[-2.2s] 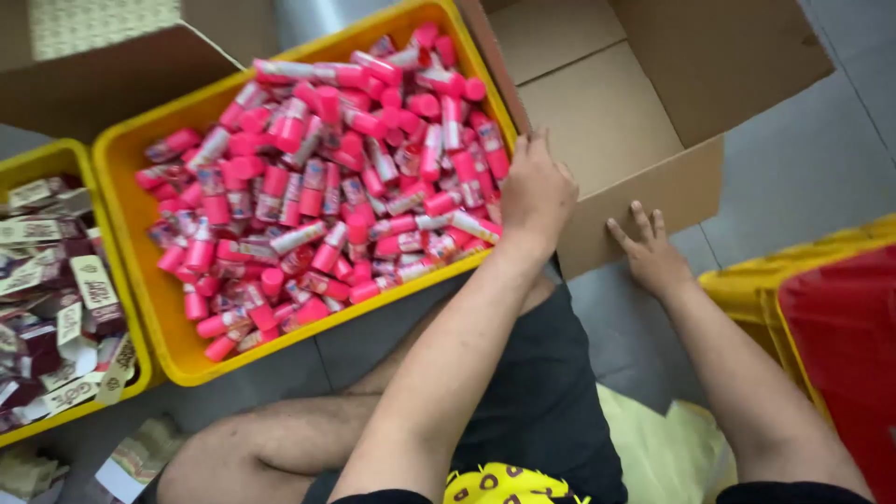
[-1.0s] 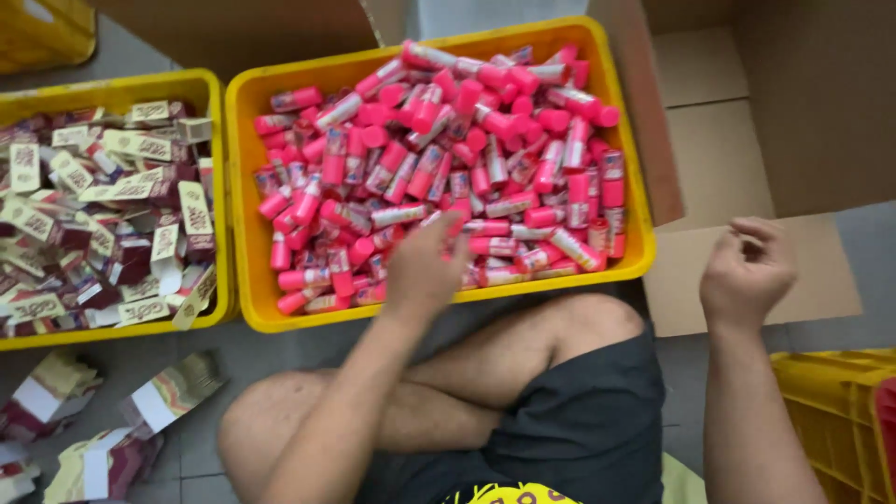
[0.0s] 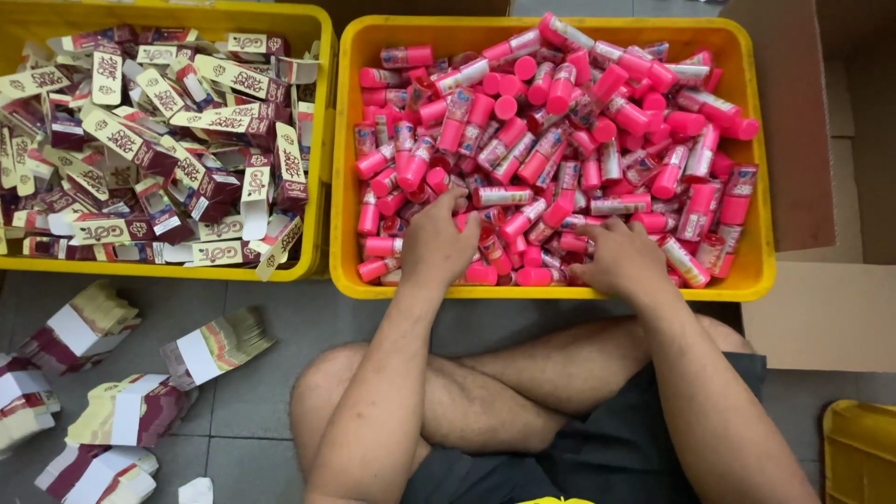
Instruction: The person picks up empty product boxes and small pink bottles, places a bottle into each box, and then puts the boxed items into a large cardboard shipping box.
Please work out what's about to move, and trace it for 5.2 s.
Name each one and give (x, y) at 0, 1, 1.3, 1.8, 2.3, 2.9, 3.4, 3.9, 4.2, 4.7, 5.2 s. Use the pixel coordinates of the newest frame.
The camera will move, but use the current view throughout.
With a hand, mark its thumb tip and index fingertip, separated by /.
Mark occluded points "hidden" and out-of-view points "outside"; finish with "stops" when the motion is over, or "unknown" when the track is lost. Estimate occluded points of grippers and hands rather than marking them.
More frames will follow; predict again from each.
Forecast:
cream and maroon product box: (280, 245) (280, 245) (280, 245) (280, 245) (280, 245) (280, 245) (280, 245) (280, 245) (291, 223) (313, 180) (339, 129)
left hand: (475, 220)/(465, 196) (451, 212)/(443, 198) (464, 219)/(459, 204) (474, 233)/(470, 205) (475, 226)/(462, 208) (489, 208)/(463, 192) (487, 222)/(468, 216) (461, 206)/(456, 194) (285, 197)/(265, 191) (265, 209)/(250, 195) (274, 200)/(239, 189)
right hand: (575, 269)/(582, 235) (502, 236)/(500, 188) (516, 241)/(532, 224) (509, 237)/(520, 208) (489, 225)/(471, 196) (529, 245)/(532, 216) (531, 245)/(537, 222) (522, 215)/(525, 196) (387, 207)/(384, 189) (299, 202)/(273, 174) (348, 160)/(357, 125)

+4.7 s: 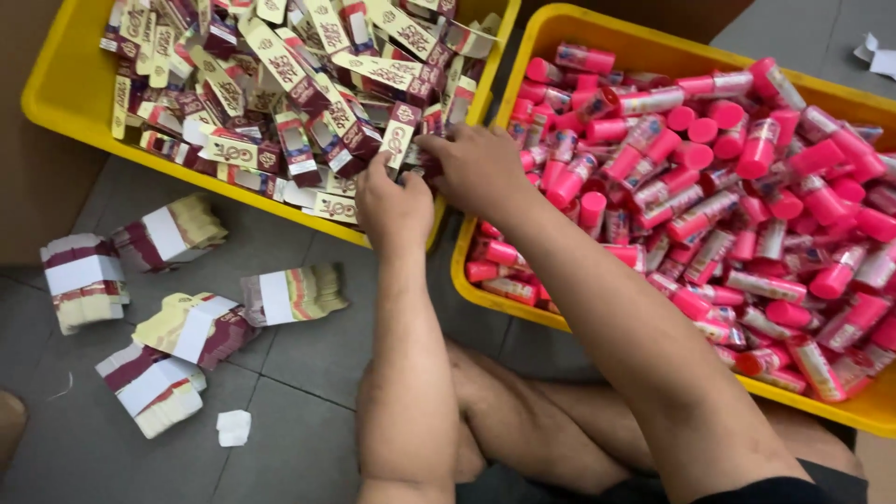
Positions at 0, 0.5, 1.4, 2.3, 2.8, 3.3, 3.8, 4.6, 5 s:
cream and maroon product box: (398, 140) (413, 148) (703, 281) (642, 248) (646, 250) (662, 273) (671, 285) (660, 273) (662, 272)
cream and maroon product box: (467, 168) (518, 121) (719, 279) (677, 235) (680, 235) (696, 260) (700, 272) (697, 255) (699, 252)
small pink bottle: hidden hidden hidden hidden (720, 283) (782, 287) (776, 305) (657, 269) (659, 268)
left hand: (406, 178)/(390, 158) (421, 172)/(392, 151) (718, 309)/(708, 278) (678, 268)/(649, 237) (679, 269)/(650, 238) (673, 286)/(670, 244) (663, 300)/(676, 258) (672, 286)/(673, 246) (670, 287)/(669, 245)
right hand: (441, 181)/(423, 144) (537, 161)/(561, 126) (672, 305)/(697, 274) (640, 326)/(661, 286) (710, 306)/(715, 279) (805, 295)/(818, 243) (808, 286)/(825, 276) (693, 308)/(703, 273) (695, 308)/(697, 282)

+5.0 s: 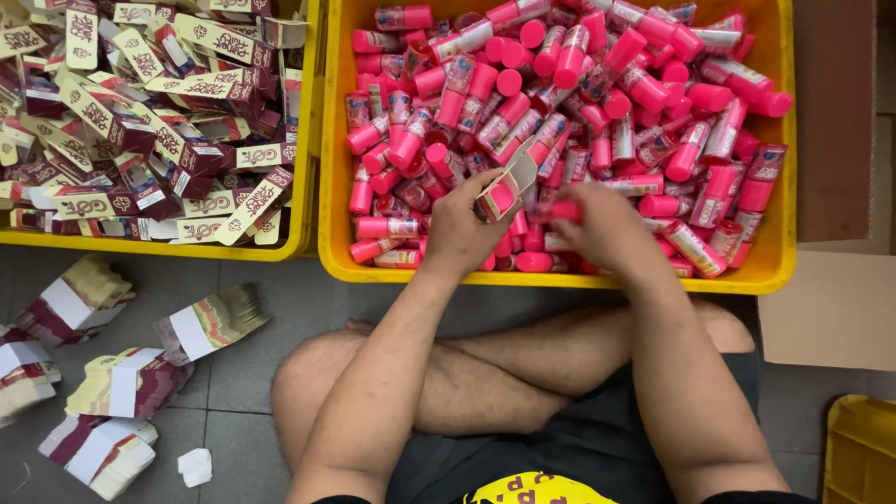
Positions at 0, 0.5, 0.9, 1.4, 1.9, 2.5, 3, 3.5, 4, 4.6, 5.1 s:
cream and maroon product box: (497, 200) (503, 207) (506, 210) (515, 218) (518, 229) (492, 205) (496, 209) (497, 206) (504, 210) (499, 206) (508, 216)
cream and maroon product box: (519, 172) (524, 187) (520, 194) (538, 198) (553, 211) (530, 215) (536, 216) (534, 210) (535, 211) (548, 201) (555, 225)
small pink bottle: (501, 197) (509, 207) (513, 213) (519, 223) (519, 229) (492, 202) (496, 206) (497, 202) (505, 206) (499, 202) (504, 213)
small pink bottle: (557, 211) (589, 175) (577, 188) (574, 203) hidden hidden hidden hidden hidden hidden hidden
left hand: (516, 212)/(503, 174) (517, 215)/(512, 175) (518, 224)/(515, 180) (519, 226)/(522, 192) (538, 242)/(536, 201) (531, 228)/(520, 206) (534, 236)/(522, 206) (534, 237)/(518, 212) (537, 241)/(522, 216) (541, 232)/(522, 202) (529, 250)/(529, 215)
right hand: (561, 227)/(560, 201) (587, 195)/(623, 162) (583, 195)/(616, 182) (546, 217)/(591, 199) (546, 220)/(532, 191) (540, 224)/(524, 195) (532, 229)/(530, 207) (541, 211)/(536, 199) (539, 217)/(538, 210) (561, 201)/(557, 190) (522, 229)/(516, 206)

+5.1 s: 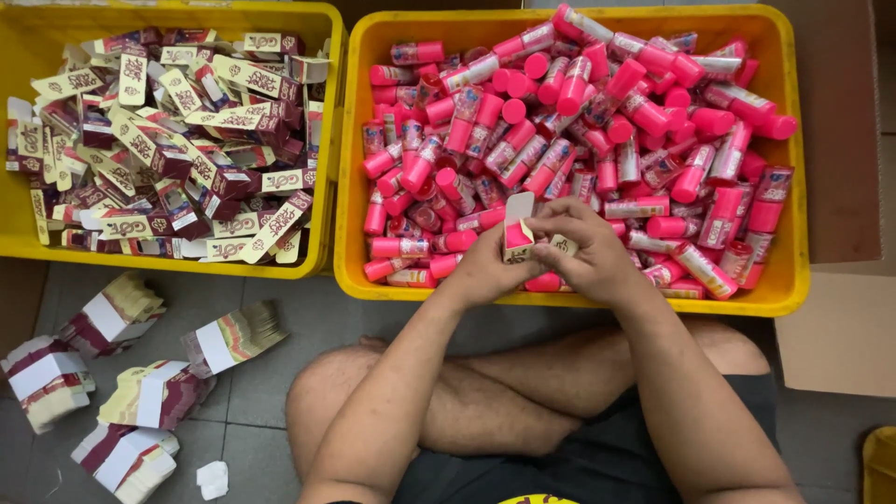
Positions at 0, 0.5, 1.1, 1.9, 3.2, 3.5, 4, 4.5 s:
cream and maroon product box: (518, 238) (521, 259) (521, 251) (528, 241) (844, 335) outside outside outside
cream and maroon product box: (563, 246) (557, 248) (562, 245) (566, 256) (860, 308) outside outside outside
left hand: (539, 271)/(539, 237) (514, 236)/(539, 235) (519, 245)/(540, 223) (558, 278)/(541, 230) (805, 348)/(876, 253) (867, 335)/outside outside (816, 326)/(840, 246)
right hand: (531, 251)/(525, 228) (537, 243)/(527, 244) (527, 254)/(526, 235) (564, 235)/(544, 202) (820, 364)/outside outside outside outside

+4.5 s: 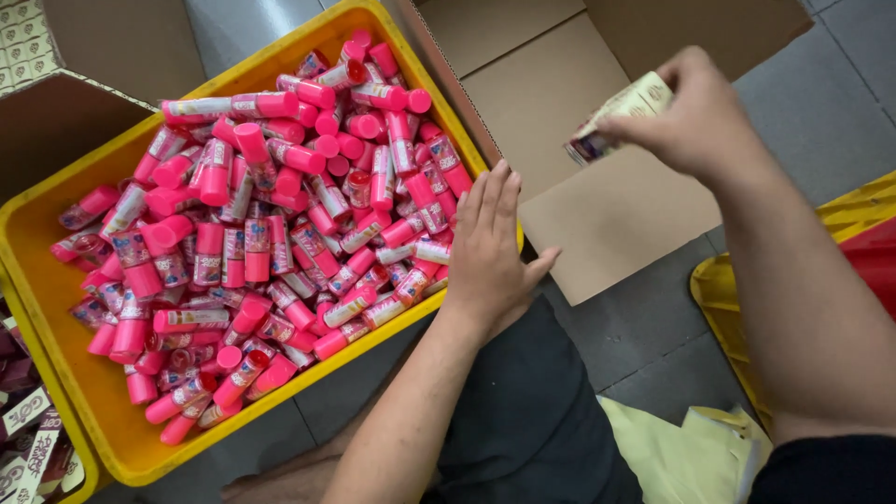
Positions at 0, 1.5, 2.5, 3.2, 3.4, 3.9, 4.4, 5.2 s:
cream and maroon product box: (619, 123) (520, 178) hidden hidden hidden hidden hidden hidden
cream and maroon product box: (68, 440) (68, 440) (68, 440) (49, 409) (51, 416) outside outside (227, 336)
small pink bottle: hidden hidden hidden hidden hidden (275, 237) (280, 239) (270, 261)
left hand: (553, 245)/(516, 174) (519, 227)/(480, 165) (132, 384)/(115, 366) (47, 425)/(15, 430) (42, 436)/(22, 438) outside outside (183, 367)/(178, 329)
right hand: (609, 125)/(665, 83) (545, 111)/(540, 102) (291, 279)/(242, 253) (286, 273)/(269, 250) (288, 274)/(279, 256) (283, 268)/(280, 243) (272, 245)/(273, 227) (276, 271)/(276, 219)

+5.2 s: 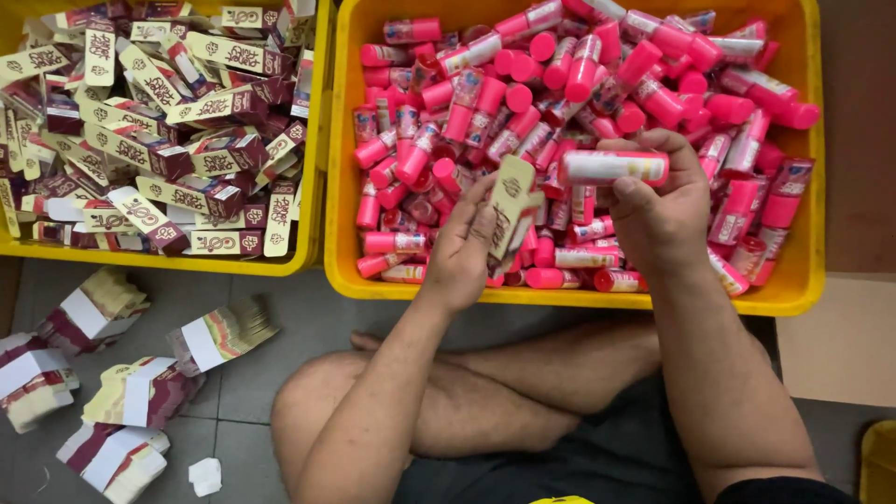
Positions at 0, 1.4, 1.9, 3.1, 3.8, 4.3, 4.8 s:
cream and maroon product box: (510, 207) (497, 203) (150, 170) (511, 207) (539, 229) (540, 241) (527, 236)
small pink bottle: (613, 168) (512, 189) (142, 163) (509, 207) (544, 231) hidden hidden
cream and maroon product box: hidden hidden (219, 134) (619, 181) stops
left hand: (481, 210)/(494, 176) (502, 234)/(492, 179) (201, 198)/(130, 158) (542, 232)/(516, 205) (543, 263)/(547, 198) (548, 271)/(549, 214) (535, 233)/(548, 215)
right hand: (623, 180)/(649, 136) (588, 181)/(563, 146) (231, 152)/(231, 109) (580, 207)/(569, 179) (542, 219)/(528, 221) (544, 228)/(529, 201) (536, 237)/(531, 213)

